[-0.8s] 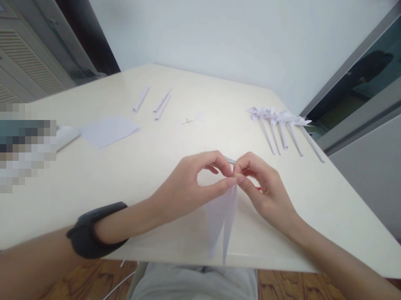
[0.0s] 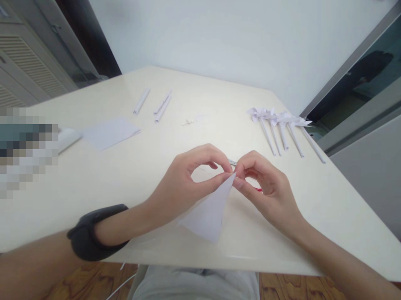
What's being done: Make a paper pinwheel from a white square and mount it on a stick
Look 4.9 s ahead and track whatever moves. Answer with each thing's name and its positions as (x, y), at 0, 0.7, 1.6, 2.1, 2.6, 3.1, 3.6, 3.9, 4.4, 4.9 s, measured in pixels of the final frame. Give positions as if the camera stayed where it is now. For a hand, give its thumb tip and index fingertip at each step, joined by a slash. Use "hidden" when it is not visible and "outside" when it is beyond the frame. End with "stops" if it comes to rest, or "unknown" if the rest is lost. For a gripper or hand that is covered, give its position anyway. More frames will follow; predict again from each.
white paper square with diagonal cuts: (209, 210) (207, 213) (214, 208) (218, 207) (218, 208) (218, 203) (213, 194) (214, 194) (213, 196) (213, 197)
red-handled scissors: (241, 167) (241, 167) (241, 167) (241, 167) (241, 167) (242, 166) (247, 157) (246, 170) (240, 174) (240, 175)
left hand: (230, 174)/(232, 175) (232, 178)/(232, 181) (234, 170)/(228, 174) (234, 172)/(231, 173) (236, 177)/(234, 179) (234, 171)/(230, 175) (226, 161)/(225, 166) (224, 162)/(223, 165) (221, 169)/(222, 166) (219, 170)/(223, 166)
right hand: (233, 179)/(237, 180) (237, 184)/(242, 187) (225, 222)/(224, 213) (221, 205)/(228, 190) (219, 215)/(224, 202) (248, 171)/(250, 170) (245, 174)/(248, 162) (231, 190)/(247, 167) (230, 192)/(243, 171) (234, 193)/(243, 174)

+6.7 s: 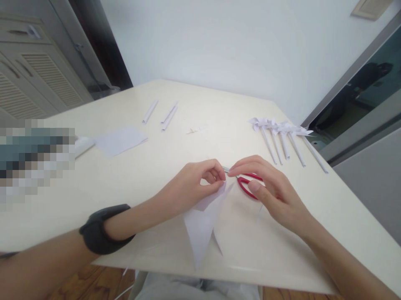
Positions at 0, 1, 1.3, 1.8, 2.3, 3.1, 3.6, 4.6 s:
white paper square with diagonal cuts: (206, 220) (224, 222) (221, 218) (221, 216) (220, 219) (222, 198) (221, 214) (226, 215)
left hand: (223, 181)/(226, 184) (225, 184)/(227, 177) (226, 185)/(228, 177) (225, 185)/(228, 176) (232, 188)/(231, 193) (227, 177)/(224, 166) (226, 189)/(229, 189) (231, 182)/(232, 191)
right hand: (248, 182)/(233, 182) (232, 189)/(232, 182) (229, 188)/(229, 182) (236, 177)/(237, 184) (232, 180)/(233, 187) (240, 187)/(237, 177) (235, 190)/(231, 181) (238, 182)/(233, 183)

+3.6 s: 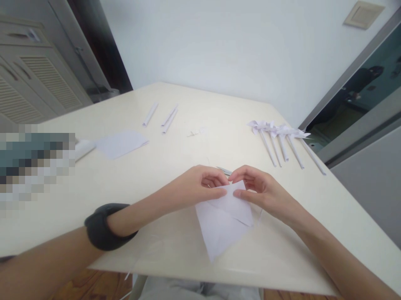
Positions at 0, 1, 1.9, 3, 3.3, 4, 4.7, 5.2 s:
white paper square with diagonal cuts: (222, 215) (228, 216) (228, 226) (229, 233) (228, 236) (226, 223) (224, 222) (223, 217)
left hand: (227, 190)/(230, 191) (232, 183)/(233, 192) (233, 190)/(231, 204) (237, 194)/(238, 204) (239, 193)/(242, 200) (237, 188)/(238, 194) (234, 192)/(235, 198) (237, 189)/(233, 192)
right hand: (236, 191)/(232, 182) (239, 184)/(235, 184) (245, 190)/(238, 192) (244, 195)/(238, 196) (251, 192)/(237, 195) (248, 189)/(240, 189) (235, 190)/(238, 192) (236, 188)/(239, 191)

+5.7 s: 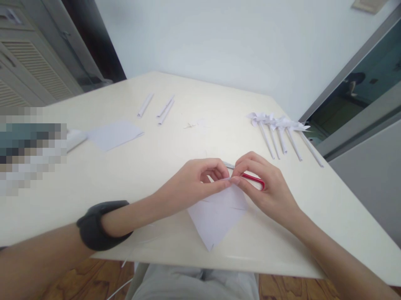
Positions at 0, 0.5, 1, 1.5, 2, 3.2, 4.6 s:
white paper square with diagonal cuts: (217, 210) (217, 211) (221, 209) (219, 208) (221, 205) (233, 223) (224, 229)
left hand: (234, 181)/(228, 186) (234, 182)/(230, 187) (234, 181)/(231, 187) (231, 178)/(228, 184) (227, 177)/(228, 180) (234, 182)/(232, 184) (234, 183)/(227, 173)

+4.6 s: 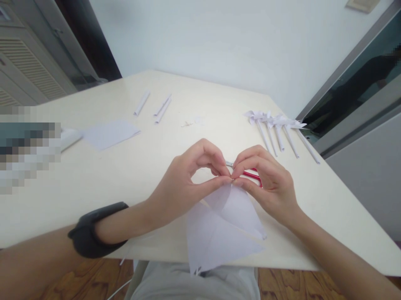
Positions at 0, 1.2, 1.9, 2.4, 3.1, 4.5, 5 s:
white paper square with diagonal cuts: (222, 223) (205, 194) (203, 186) (201, 187) (194, 188) (200, 194) (198, 188)
red-handled scissors: (239, 168) (236, 165) (237, 159) (240, 161) (243, 165) (240, 172) (240, 173)
left hand: (232, 178)/(224, 168) (231, 172)/(230, 173) (228, 166)/(227, 170) (223, 162)/(224, 164) (222, 161)/(220, 159) (228, 172)/(230, 164) (226, 167)/(228, 168)
right hand: (234, 181)/(234, 181) (243, 167)/(241, 164) (242, 168)/(242, 163) (232, 181)/(242, 162) (231, 180)/(245, 160) (241, 181)/(244, 163) (241, 182)/(246, 168)

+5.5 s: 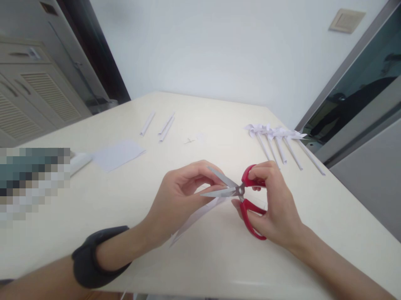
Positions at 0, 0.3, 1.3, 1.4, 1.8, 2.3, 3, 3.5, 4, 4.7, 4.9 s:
white paper square with diagonal cuts: (200, 212) (200, 211) (201, 213) (201, 213) (202, 215) (202, 215) (201, 218) (201, 215) (204, 213) (216, 227) (217, 224)
red-handled scissors: (243, 193) (242, 192) (241, 194) (241, 194) (244, 193) (245, 194) (243, 195) (247, 190) (242, 182) (243, 189) (243, 191)
right hand: (240, 202)/(248, 186) (241, 202)/(247, 188) (237, 205)/(247, 189) (240, 205)/(248, 188) (239, 202)/(252, 189) (235, 206)/(249, 187) (237, 207)/(248, 190) (235, 202)/(253, 191) (246, 186)/(247, 182) (247, 184)/(246, 183) (240, 184)/(237, 189)

